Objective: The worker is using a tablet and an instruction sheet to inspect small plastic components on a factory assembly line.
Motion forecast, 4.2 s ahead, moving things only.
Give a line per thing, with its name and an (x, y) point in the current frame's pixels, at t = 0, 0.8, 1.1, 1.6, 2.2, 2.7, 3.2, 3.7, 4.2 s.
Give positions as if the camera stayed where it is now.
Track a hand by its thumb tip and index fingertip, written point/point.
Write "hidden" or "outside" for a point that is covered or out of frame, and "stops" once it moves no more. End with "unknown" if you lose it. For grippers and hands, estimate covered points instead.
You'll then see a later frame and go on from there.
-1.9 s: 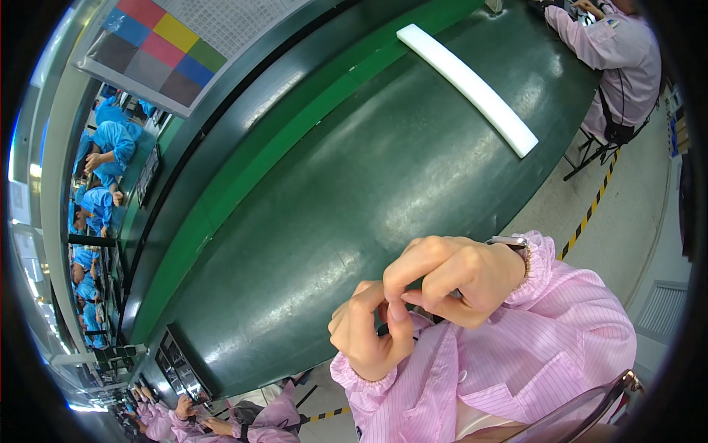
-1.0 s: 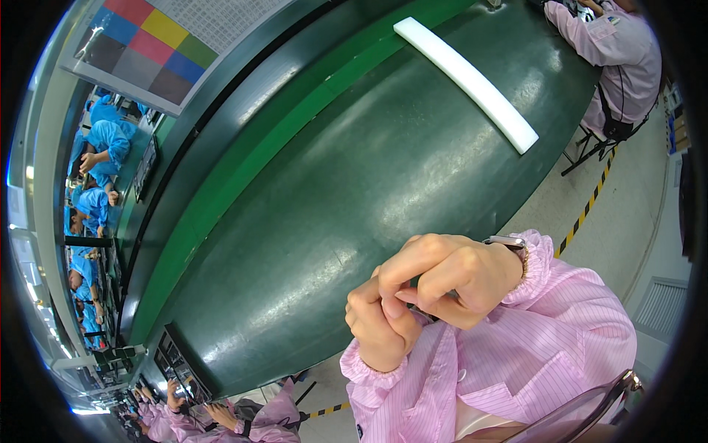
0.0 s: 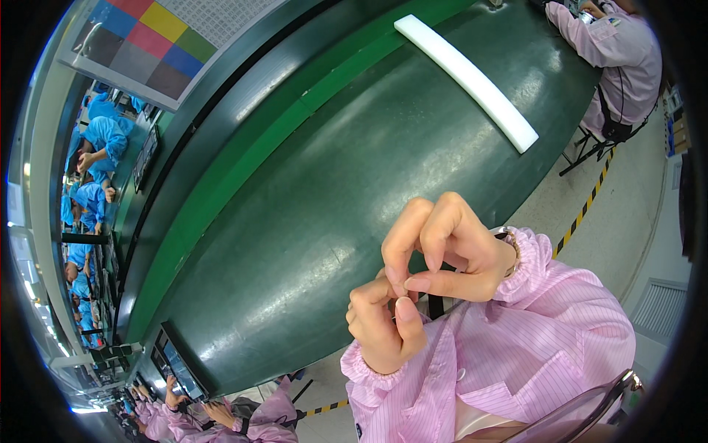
left hand: (398, 296)/(392, 287) (382, 290)/(383, 291) (380, 294)/(382, 293) (385, 298)/(379, 293) (382, 293)/(375, 288) (382, 292)/(376, 286) (383, 289)/(373, 283) (380, 283)/(372, 277) (374, 287)/(374, 281)
right hand: (411, 287)/(437, 258) (404, 298)/(422, 290) (405, 297)/(411, 290) (405, 295)/(403, 297) (403, 293)/(407, 301) (398, 295)/(431, 290) (396, 296)/(404, 298) (396, 291)/(423, 290) (397, 290)/(426, 291)

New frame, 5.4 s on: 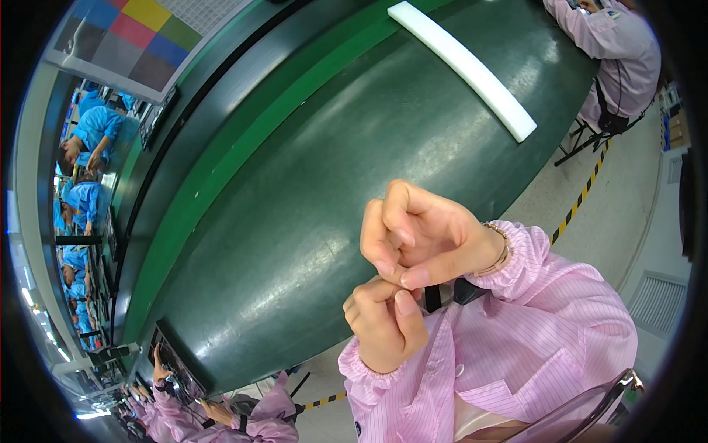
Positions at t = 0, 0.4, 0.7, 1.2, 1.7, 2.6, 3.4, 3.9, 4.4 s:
left hand: (405, 286)/(395, 283) (403, 289)/(395, 282) (399, 293)/(394, 284) (394, 292)/(381, 289) (389, 292)/(376, 292) (377, 224)/(358, 208) (389, 213)/(369, 193) (390, 220)/(369, 197) (350, 240)/(339, 218)
right hand: (405, 285)/(415, 237) (410, 279)/(413, 238) (407, 277)/(411, 238) (409, 289)/(419, 247) (413, 296)/(411, 298) (384, 291)/(355, 268) (412, 298)/(369, 279) (435, 347)/(382, 319) (426, 358)/(375, 334)

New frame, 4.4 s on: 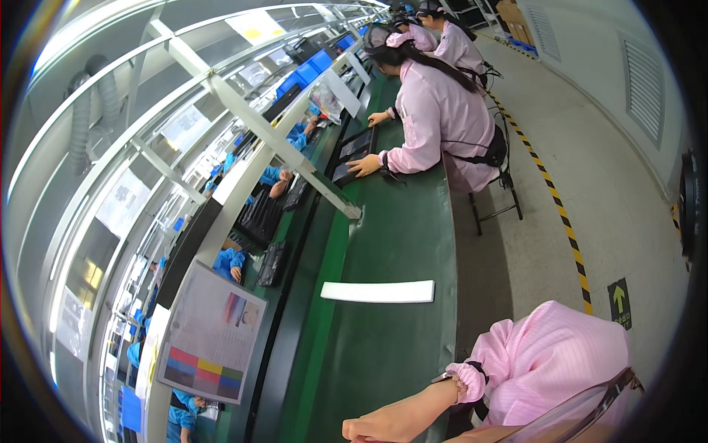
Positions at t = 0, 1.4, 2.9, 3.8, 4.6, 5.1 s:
left hand: (362, 424)/(355, 419) (383, 429)/(394, 431) (377, 426)/(387, 426) (373, 426)/(387, 426) (375, 429)/(388, 428) (384, 428)/(391, 430)
right hand: (367, 441)/outside (379, 424)/(371, 419) (372, 427)/(385, 421) (373, 427)/(384, 423) (374, 427)/(385, 422) (375, 427)/(388, 418)

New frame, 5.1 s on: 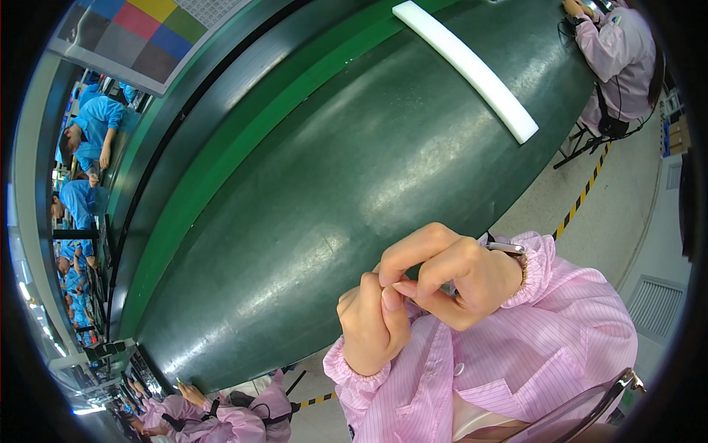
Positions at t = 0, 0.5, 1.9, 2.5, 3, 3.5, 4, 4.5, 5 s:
left hand: (393, 282)/(391, 284) (393, 279)/(377, 276) (397, 262)/(377, 274) (388, 263)/(376, 277) (385, 287)/(380, 295) (400, 285)/(392, 294) (400, 288)/(394, 295) (409, 266)/(404, 274) (383, 129)/(383, 116)
right hand: (401, 289)/(439, 291) (407, 277)/(437, 282) (400, 289)/(389, 277) (399, 285)/(393, 276) (412, 279)/(439, 282) (417, 286)/(452, 291) (423, 284)/(457, 290) (432, 262)/(467, 267) (486, 121)/(491, 86)

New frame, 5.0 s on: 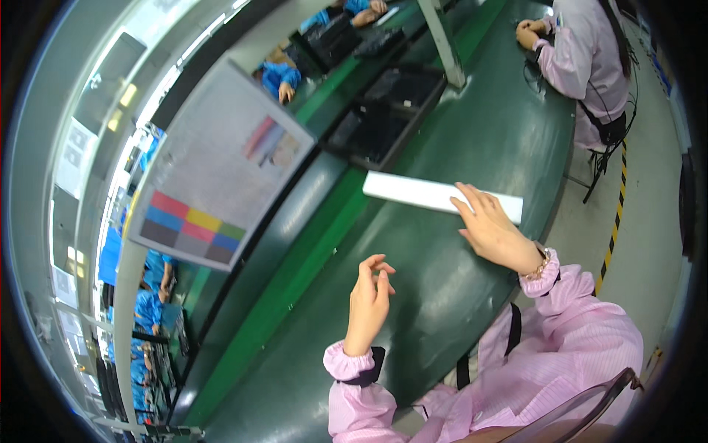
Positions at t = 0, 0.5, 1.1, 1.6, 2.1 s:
white foam strip: (442, 196) (503, 197) (513, 151) (454, 175) (433, 200)
black tray with two tablets: (386, 114) (382, 117) (368, 147) (359, 285) (353, 326)
left hand: (383, 273)/(382, 261) (376, 182)/(370, 169) (364, 213)/(358, 208) (375, 373)/(370, 368) (328, 378)/(310, 368)
right hand: (466, 234)/(459, 205) (557, 241)/(554, 212) (549, 216)/(557, 189) (508, 208)/(502, 182) (491, 235)/(484, 213)

